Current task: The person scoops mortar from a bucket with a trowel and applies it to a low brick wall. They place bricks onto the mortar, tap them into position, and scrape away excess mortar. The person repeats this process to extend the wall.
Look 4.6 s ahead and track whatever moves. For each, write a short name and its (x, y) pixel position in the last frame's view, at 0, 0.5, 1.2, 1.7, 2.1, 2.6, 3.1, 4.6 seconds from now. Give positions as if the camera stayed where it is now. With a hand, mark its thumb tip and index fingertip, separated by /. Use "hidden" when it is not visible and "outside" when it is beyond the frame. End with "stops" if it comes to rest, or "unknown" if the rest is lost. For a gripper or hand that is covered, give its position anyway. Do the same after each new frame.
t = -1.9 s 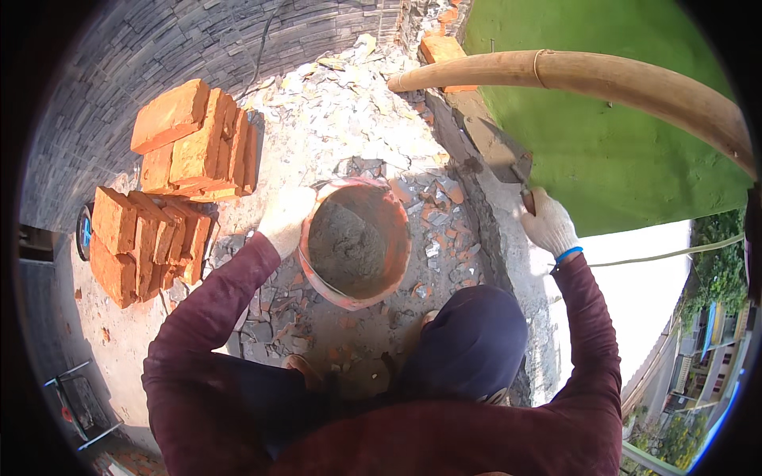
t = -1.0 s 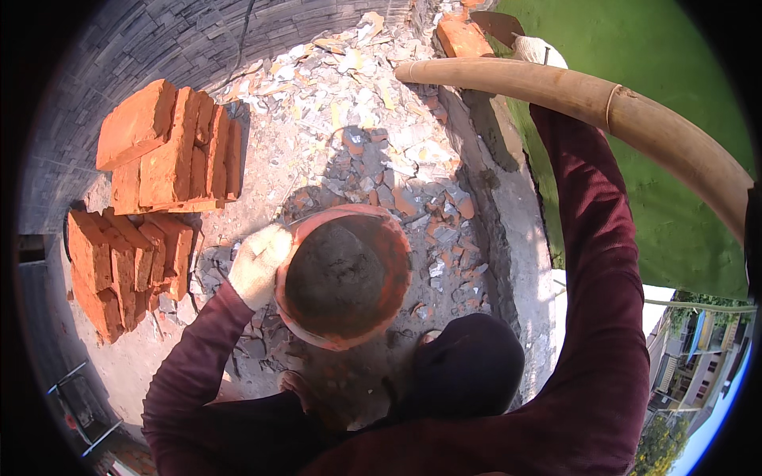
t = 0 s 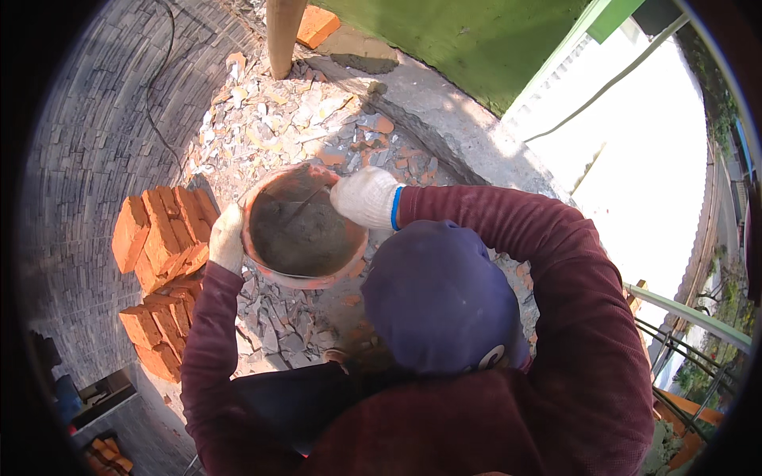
steel trowel with wooden handle: (308, 200) (306, 195) (341, 198) (327, 228) (327, 228) (327, 228) (327, 228) (352, 244)
orange bucket of mortar: (305, 226) (305, 231) (307, 226) (307, 241) (297, 256) (304, 255) (292, 242) (326, 228)
red clay brick: (314, 25) (314, 25) (314, 25) (314, 25) (285, 29) (344, 38) (485, 154) (461, 147)
left hand: (231, 208)/(244, 205) (237, 224)/(245, 217) (253, 199)/(266, 194) (245, 251)/(250, 250) (240, 270)/(249, 271) (241, 259)/(248, 254) (216, 235)/(230, 231) (267, 227)/(264, 215)
right hand: (363, 210)/(358, 200) (372, 205)/(365, 192) (386, 200)/(393, 190) (317, 28)/(319, 19) (309, 31)/(308, 9) (364, 9)/(365, 6) (497, 198)/(499, 153) (412, 246)/(402, 241)

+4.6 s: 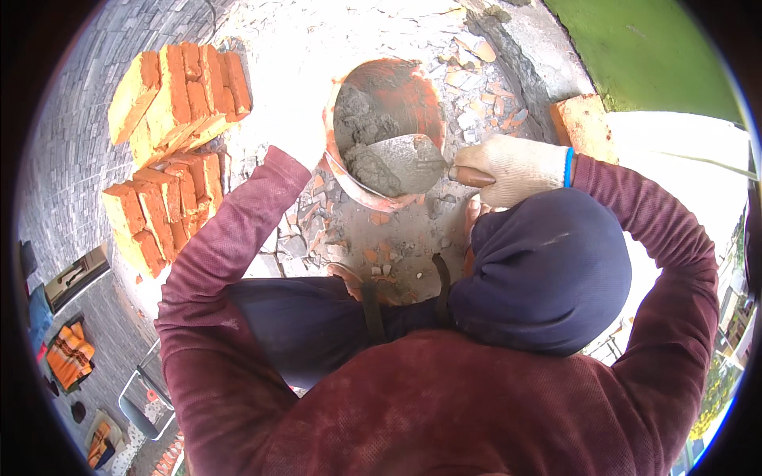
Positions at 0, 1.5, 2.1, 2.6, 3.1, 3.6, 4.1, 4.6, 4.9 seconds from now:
steel trowel with wooden handle: (419, 167) outside outside (386, 112) (395, 163) (473, 139) outside outside outside
orange bucket of mortar: (385, 134) (347, 142) (342, 144) (367, 133) (376, 143) (371, 140) (367, 128) (366, 133) (375, 135)
left hand: (314, 113)/(313, 98) (255, 114)/(269, 111) (249, 117)/(263, 117) (298, 84)/(310, 78) (309, 117)/(315, 97) (301, 116)/(311, 114) (301, 103)/(316, 121) (310, 118)/(321, 126) (302, 109)/(313, 122)
right hand: (483, 194)/(472, 184) outside outside (457, 140)/(444, 122) (457, 180)/(453, 171) (545, 175)/(530, 165) outside outside outside

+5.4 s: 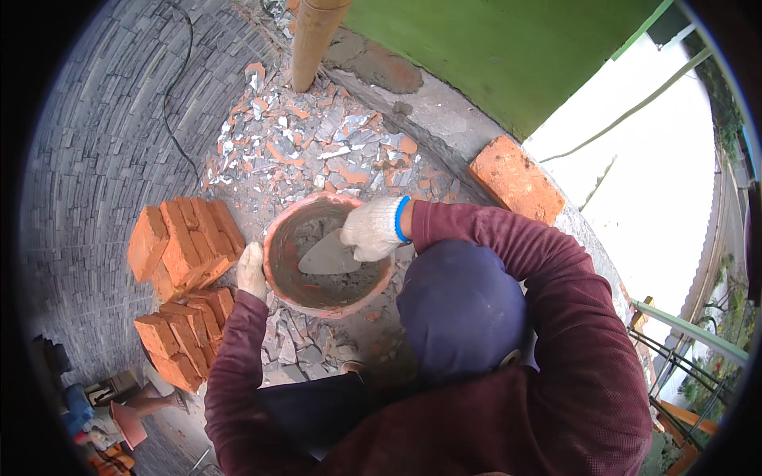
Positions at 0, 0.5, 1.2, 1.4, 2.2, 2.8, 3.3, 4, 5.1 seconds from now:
steel trowel with wooden handle: (333, 253) (345, 262) (345, 262) (345, 262) (345, 262) (345, 262) (345, 262) (345, 262) (367, 268)
orange bucket of mortar: (329, 255) (315, 268) (329, 272) (332, 266) (335, 278) (330, 277) (329, 277) (333, 274) (353, 261)
red clay brick: (517, 181) (503, 181) (356, 59) (320, 33) (306, 41) hidden hidden (304, 36) hidden
left hand: (252, 248)/(263, 248) (239, 249)/(253, 249) (264, 251)/(274, 255) (268, 246)/(279, 246) (268, 256)/(280, 258) (256, 251)/(268, 253) (258, 253)/(270, 253) (271, 246)/(283, 249) (304, 206)/(313, 213)
right hand: (362, 252)/(360, 240) (512, 230)/(525, 167) (359, 60)/(361, 42) (334, 40)/(334, 30) (319, 62)/(320, 35) (310, 55)/(306, 36) (311, 55)/(306, 34) (320, 63)/(313, 42) (413, 297)/(417, 271)

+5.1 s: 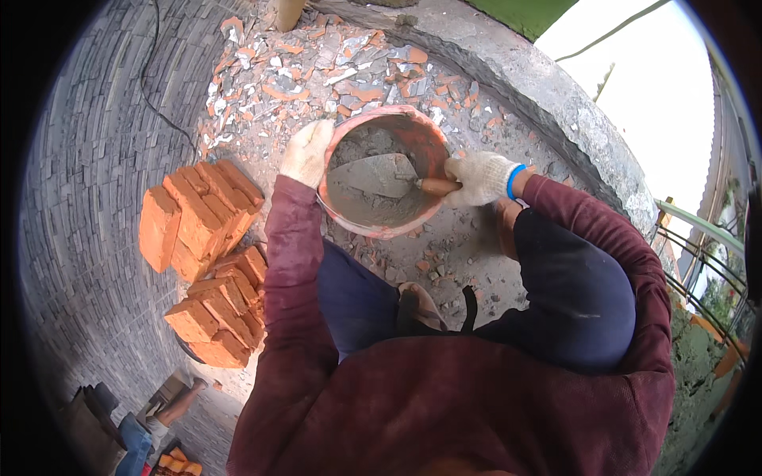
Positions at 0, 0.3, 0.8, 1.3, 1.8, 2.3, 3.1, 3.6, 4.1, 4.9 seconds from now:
steel trowel with wooden handle: (398, 177) (399, 138) (427, 166) (389, 91) (377, 70) (352, 158) stops
orange bucket of mortar: (383, 171) (373, 170) (395, 178) (360, 130) (341, 163) stops
orange water bucket with wire handle: (381, 380) (381, 380) (381, 380) (381, 380) (381, 380) (381, 380) (252, 288) (329, 64) (413, 71) (413, 87)
left hand: (320, 126)/(330, 133) (315, 117)/(321, 119) (352, 124)/(356, 117) (302, 115)/(306, 113) (346, 437)/(348, 442) (335, 429)/(347, 427) (106, 357)/(126, 355) (126, 163)/(147, 188) (167, 120)/(173, 142) (162, 126)/(161, 133)
right hand: (453, 196)/(450, 170) (459, 153)/(440, 135) (479, 182)/(465, 170) (441, 103)/(434, 85) (414, 45)/(407, 39) (316, 180)/(306, 182) (160, 209)/(187, 188) (460, 120)/(406, 93) (534, 114)/(523, 73) (515, 140)/(497, 98)

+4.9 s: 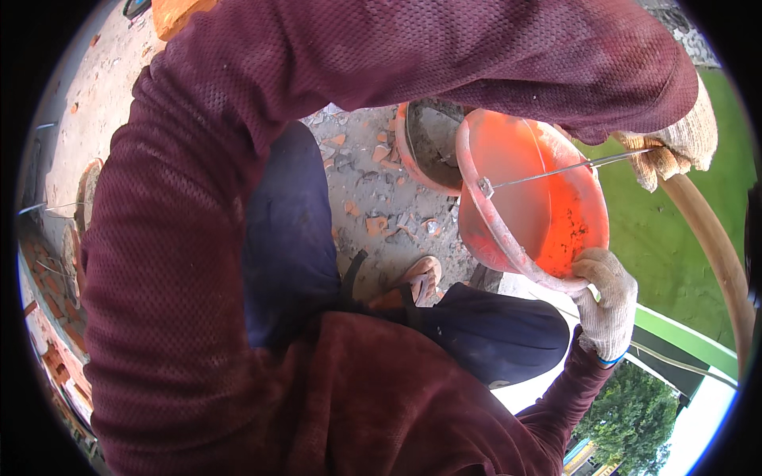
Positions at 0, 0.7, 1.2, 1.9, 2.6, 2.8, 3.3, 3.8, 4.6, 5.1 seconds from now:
steel trowel with wooden handle: (443, 134) (443, 134) (443, 134) (463, 152) (459, 149) (477, 170) (435, 185) (452, 157) (479, 171) (483, 181)
orange bucket of mortar: (433, 143) (433, 143) (433, 143) (433, 143) (433, 143) (451, 141) (456, 148) (454, 146) (457, 155) (463, 165)
orange water bucket with wire handle: (532, 200) (275, 218) (81, 256) (142, 303) (142, 303) hidden hidden hidden hidden hidden
right hand: (562, 284)/(579, 268) (523, 167)/(545, 69) unknown

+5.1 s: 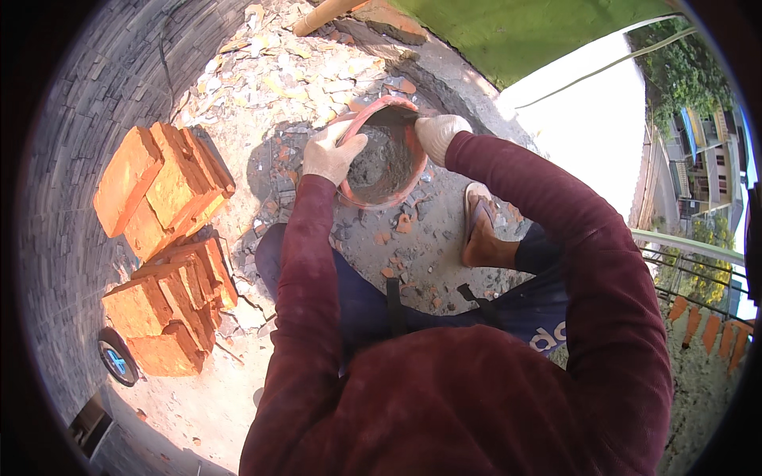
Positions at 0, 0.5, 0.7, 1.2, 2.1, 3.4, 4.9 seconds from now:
steel trowel with wooden handle: (401, 115) (408, 154) (401, 181) (369, 184) (372, 168) (398, 119) (404, 155)
orange bucket of mortar: (382, 152) (374, 158) (374, 162) (372, 153) (371, 148) (381, 152) (416, 146)
left hand: (358, 136)/(350, 121) (349, 143)/(343, 130) (349, 142)/(344, 130) (340, 129)/(336, 122) (334, 124)/(332, 121) (360, 126)/(359, 120) (355, 139)/(343, 139)
right hand: (436, 151)/(433, 143) (448, 175)/(434, 170) (435, 202)/(427, 198) (388, 210)/(385, 203) (404, 183)/(412, 185) (436, 147)/(443, 138) (419, 172)/(415, 169)

